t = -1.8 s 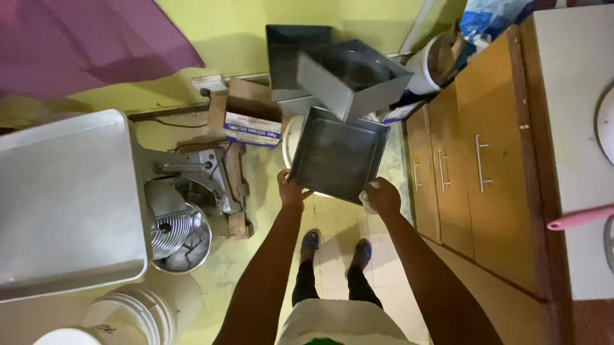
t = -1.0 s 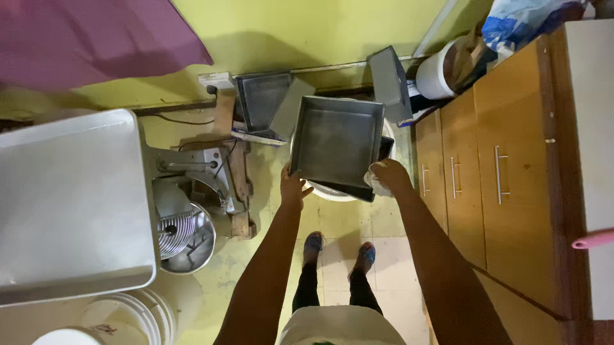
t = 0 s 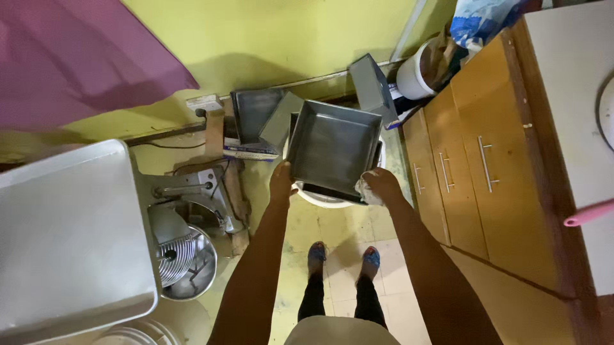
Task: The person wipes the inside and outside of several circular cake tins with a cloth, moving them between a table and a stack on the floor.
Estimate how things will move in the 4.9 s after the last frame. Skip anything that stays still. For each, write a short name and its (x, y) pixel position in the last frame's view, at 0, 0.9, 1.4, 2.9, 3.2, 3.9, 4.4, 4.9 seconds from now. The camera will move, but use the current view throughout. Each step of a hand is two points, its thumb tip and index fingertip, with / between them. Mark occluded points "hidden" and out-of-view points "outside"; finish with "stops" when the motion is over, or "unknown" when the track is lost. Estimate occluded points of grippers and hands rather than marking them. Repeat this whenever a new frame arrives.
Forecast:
crumpled wiping cloth: (367, 190) (399, 216) (399, 211) (389, 203) (362, 190) (400, 317) outside outside
square metal baking pan: (334, 149) (364, 167) (366, 165) (364, 140) (334, 138) (340, 138) (340, 138) hidden
dark square baking pan: (324, 190) (319, 151) (317, 150) (309, 142) (323, 182) (323, 182) hidden hidden
left hand: (288, 163)/(285, 160) (309, 191)/(309, 198) (313, 188)/(314, 184) (311, 184)/(310, 188) (299, 223)/(296, 227) (407, 316)/(414, 297) outside outside
right hand: (363, 175)/(371, 173) (395, 197)/(399, 197) (397, 195)/(398, 195) (388, 184)/(394, 186) (361, 174)/(363, 174) (409, 294)/(395, 290) outside outside

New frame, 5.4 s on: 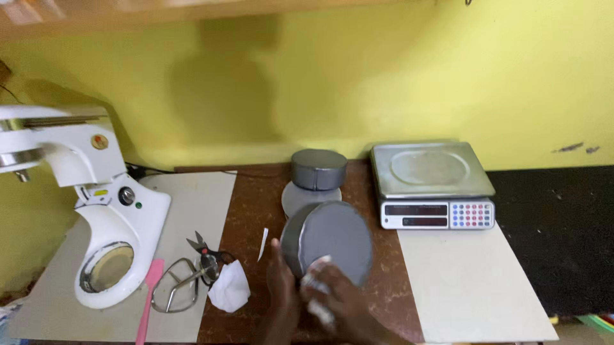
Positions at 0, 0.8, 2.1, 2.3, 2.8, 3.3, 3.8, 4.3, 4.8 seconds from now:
crumpled wiping cloth: (319, 289) hidden (399, 279) (396, 276) (409, 276) (407, 283) (402, 264) (392, 274) (392, 264)
large round cake tin: (328, 244) (497, 260) (428, 288) (426, 290) (435, 293) (422, 297) (421, 284) (427, 282) (418, 278)
left hand: (276, 241)/(293, 249) (484, 330)/(439, 298) (390, 283)/(382, 269) (386, 286)/(383, 277) (394, 283)/(396, 261) (389, 268)/(392, 255) (382, 291)/(378, 264) (392, 291)/(381, 266) (388, 293)/(374, 272)
right hand: (331, 264)/(326, 261) (547, 204)/(515, 195) (406, 299)/(399, 290) (401, 294)/(392, 288) (410, 277)/(407, 273) (411, 279)/(401, 272) (412, 274)/(402, 260) (403, 280)/(395, 265) (402, 272)/(394, 260)

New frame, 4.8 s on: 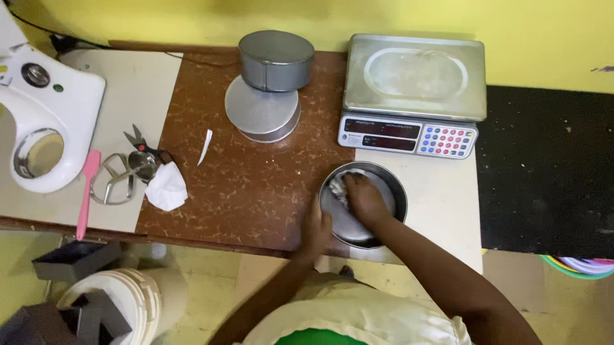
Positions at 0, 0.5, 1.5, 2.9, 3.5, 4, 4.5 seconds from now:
crumpled wiping cloth: (341, 186) (330, 187) (324, 194) (347, 225) (445, 214) (393, 269) (480, 238)
large round cake tin: (363, 203) (360, 200) (353, 206) (358, 192) (420, 252) (423, 233) (399, 277)
left hand: (327, 214)/(319, 191) (324, 209)/(316, 185) (317, 197)/(323, 171) (319, 183)/(327, 162) (438, 290)/(435, 251) (383, 227)/(380, 233) (350, 264)/(339, 284)
right hand: (349, 195)/(345, 182) (340, 194)/(334, 181) (329, 214)/(316, 203) (355, 238)/(348, 220) (424, 247)/(420, 224) (381, 268)/(399, 237) (467, 238)/(444, 215)

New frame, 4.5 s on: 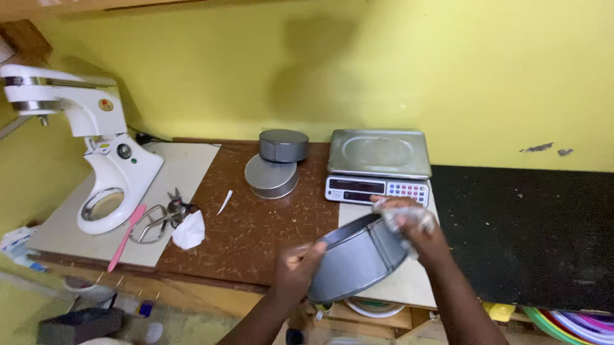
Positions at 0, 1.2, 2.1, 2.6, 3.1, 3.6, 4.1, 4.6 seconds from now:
crumpled wiping cloth: (407, 222) (278, 270) outside (220, 235) (177, 324) (103, 314) outside outside
large round cake tin: (355, 257) (229, 317) (183, 290) (177, 295) (140, 287) (78, 332) outside outside
left hand: (319, 246)/(312, 265) (175, 305)/(183, 329) (100, 313)/(144, 298) (87, 339)/outside (81, 329)/(98, 304) outside outside outside
right hand: (395, 220)/(383, 211) (270, 269)/(265, 257) outside (204, 233)/(196, 231) (168, 331)/(168, 313) (107, 320)/(106, 301) outside (130, 330)/(136, 341)

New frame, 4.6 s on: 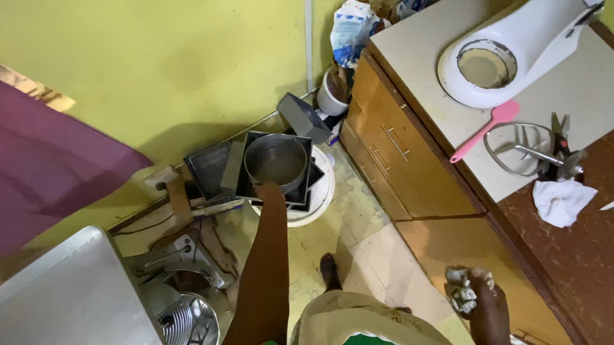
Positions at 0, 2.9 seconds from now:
crumpled wiping cloth: (461, 290) outside
left hand: (263, 177)/(265, 172) outside
right hand: (474, 270)/(454, 271) outside

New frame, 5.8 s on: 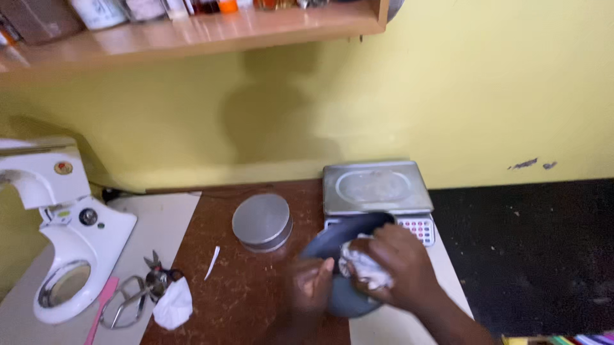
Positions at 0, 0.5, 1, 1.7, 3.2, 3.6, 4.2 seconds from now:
crumpled wiping cloth: (363, 264) (395, 233) (356, 275) (387, 289) (362, 289) (343, 272) (350, 295)
dark round cake tin: (347, 264) (353, 267) (345, 235) (356, 260) (343, 294) (355, 286) (362, 300)
left hand: (326, 262)/(315, 288) (314, 252)/(315, 270) (290, 233)/(302, 231) (305, 239)/(318, 232) (313, 287)/(318, 263) (324, 304)/(317, 273) (327, 297)/(326, 279)
right hand: (358, 271)/(363, 245) (382, 228)/(375, 219) (348, 285)/(351, 262) (390, 279)/(394, 256) (360, 301)/(365, 288) (341, 287)/(339, 278) (335, 305)/(337, 304)

